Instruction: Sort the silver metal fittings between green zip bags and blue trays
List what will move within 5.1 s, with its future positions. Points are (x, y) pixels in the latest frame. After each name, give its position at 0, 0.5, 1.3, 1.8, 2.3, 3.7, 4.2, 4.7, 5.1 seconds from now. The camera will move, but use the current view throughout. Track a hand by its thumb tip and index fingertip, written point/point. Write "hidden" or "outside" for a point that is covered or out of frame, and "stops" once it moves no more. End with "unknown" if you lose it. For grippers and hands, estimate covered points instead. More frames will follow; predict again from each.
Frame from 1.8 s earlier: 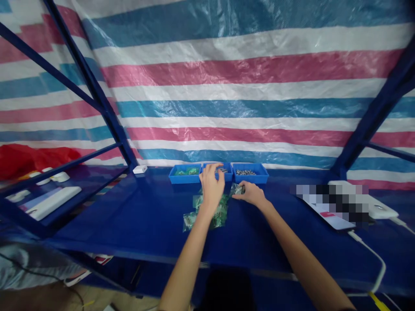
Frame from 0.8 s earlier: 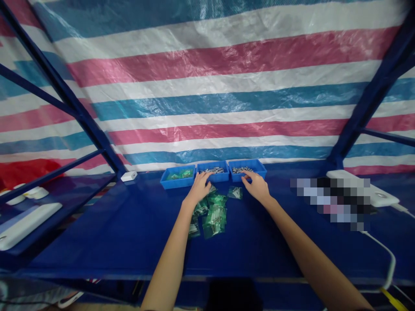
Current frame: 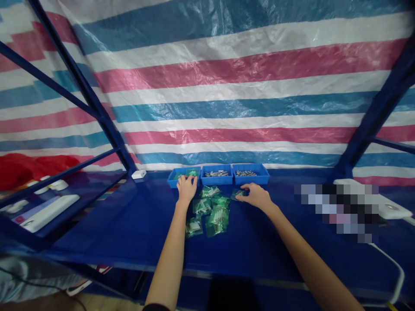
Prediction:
small green zip bag of fittings: (239, 194) (237, 195) (232, 183) (229, 185) (227, 187) hidden hidden hidden hidden
bright green zip bag: (222, 201) (222, 201) (222, 201) (222, 201) (222, 201) (222, 201) (220, 200) (228, 194) (232, 192)
left hand: (196, 178)/(195, 179) (198, 178)/(196, 177) (219, 177)/(217, 174) (228, 185)/(228, 184) (228, 188)/(226, 190) (186, 175)/(186, 176) (194, 172)/(196, 171) (221, 185)/(219, 190) (222, 188)/(220, 193)
right hand: (237, 196)/(241, 188) (236, 200)/(240, 191) (232, 186)/(235, 178) (233, 186)/(231, 185) (231, 184)/(230, 180) (224, 200)/(223, 195) (223, 201)/(225, 197) (233, 196)/(232, 192) (235, 194)/(232, 187)

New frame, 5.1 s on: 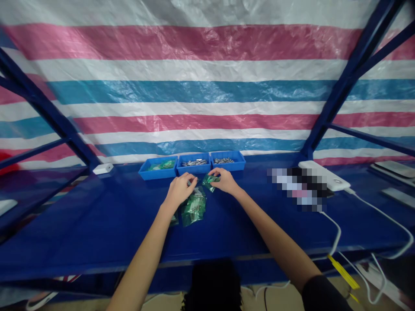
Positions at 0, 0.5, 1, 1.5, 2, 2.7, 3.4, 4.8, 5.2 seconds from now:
bright green zip bag: (210, 181) (203, 178) (205, 175) (205, 176) (204, 174) (199, 172) (145, 165) hidden hidden
green zip bag of fittings: (195, 206) (195, 206) (195, 206) (195, 206) (195, 206) (195, 206) (195, 206) (197, 195) (202, 184)
left hand: (197, 178)/(196, 183) (201, 178)/(196, 184) (200, 176)/(195, 181) (199, 177)/(198, 175) (197, 177)/(198, 169) (196, 174)/(194, 173) (139, 164)/(137, 162) (175, 176)/(176, 175) (196, 202)/(191, 189)
right hand: (212, 183)/(209, 176) (204, 181)/(204, 168) (201, 182)/(202, 176) (202, 180)/(204, 176) (207, 178)/(207, 179) (203, 175)/(205, 172) (202, 184)/(199, 184) (196, 206)/(196, 190) (203, 188)/(201, 181)

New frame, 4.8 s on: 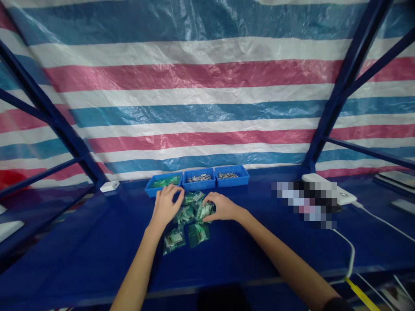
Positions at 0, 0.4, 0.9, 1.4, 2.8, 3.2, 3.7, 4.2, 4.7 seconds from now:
green zip bag of fittings: (205, 212) (209, 200) (215, 186) (208, 182) (149, 181) (152, 183) hidden hidden hidden
left hand: (183, 192)/(184, 192) (204, 219)/(198, 206) (205, 195)/(201, 189) (212, 187)/(208, 187) (152, 182)/(147, 179) (152, 185)/(148, 182) (163, 184)/(163, 184) (169, 185)/(170, 183) (166, 183)/(167, 181)
right hand: (205, 223)/(204, 207) (210, 204)/(208, 197) (211, 189)/(213, 182) (214, 183)/(213, 178) (215, 184)/(214, 183) (213, 188)/(211, 187) (199, 228)/(197, 223) (201, 228)/(197, 219) (201, 225)/(194, 214)

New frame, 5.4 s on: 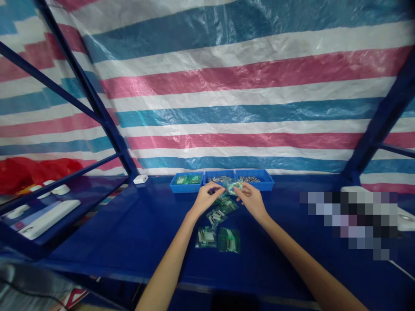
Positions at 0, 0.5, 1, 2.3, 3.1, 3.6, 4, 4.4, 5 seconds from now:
green zip bag of fittings: (234, 187) (229, 191) (230, 187) (228, 185) (190, 178) (193, 179) (193, 180) (194, 180) hidden
left hand: (223, 189)/(223, 191) (228, 192)/(224, 190) (227, 189)/(224, 188) (222, 183)/(222, 188) (185, 178)/(183, 177) (190, 181)/(192, 176) (195, 180)/(194, 177) (195, 181)/(193, 176) (195, 182)/(197, 181)
right hand: (234, 188)/(236, 189) (232, 192)/(234, 190) (233, 190)/(236, 185) (237, 188)/(236, 187) (232, 199)/(225, 197) (232, 200)/(225, 198) (234, 199)/(228, 197) stops

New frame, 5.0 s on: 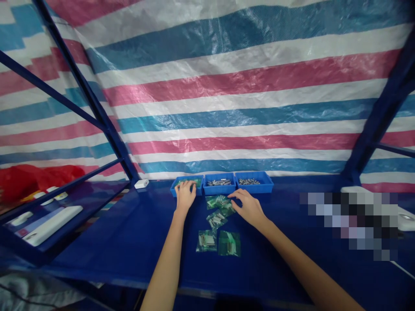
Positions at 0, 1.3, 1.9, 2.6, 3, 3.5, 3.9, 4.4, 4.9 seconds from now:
green zip bag of fittings: (225, 206) (225, 206) (225, 205) (232, 199) (232, 198) (232, 193) (230, 194) (193, 181) (182, 182)
left hand: (195, 185)/(197, 185) (193, 178)/(192, 174) (205, 179)/(207, 179) (227, 195)/(225, 191) (229, 195)/(226, 193) (229, 198)/(229, 196) (228, 194)/(228, 195) (191, 177)/(190, 178) (178, 178)/(173, 176)
right hand: (234, 201)/(229, 198) (235, 198)/(229, 195) (231, 207)/(235, 198) (233, 193)/(232, 191) (234, 192)/(231, 188) (236, 194)/(235, 196) (235, 192)/(235, 190) (235, 189)/(232, 187) (232, 190)/(229, 189)

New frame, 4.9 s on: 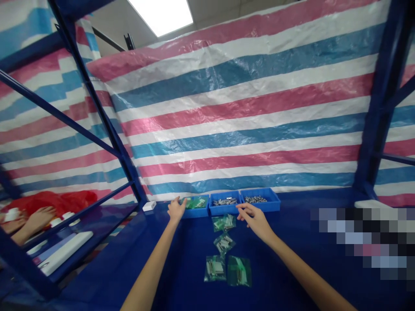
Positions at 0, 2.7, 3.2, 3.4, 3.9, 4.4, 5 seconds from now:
dark green zip bag of fittings: (239, 271) (239, 271) (239, 271) (239, 271) (244, 256) (247, 242) (254, 239)
right hand: (239, 210)/(236, 209) (268, 230)/(264, 225) (268, 231)/(263, 227) (263, 234)/(261, 230) (245, 280)/(240, 257) (246, 257)/(245, 242) (254, 243)/(253, 229)

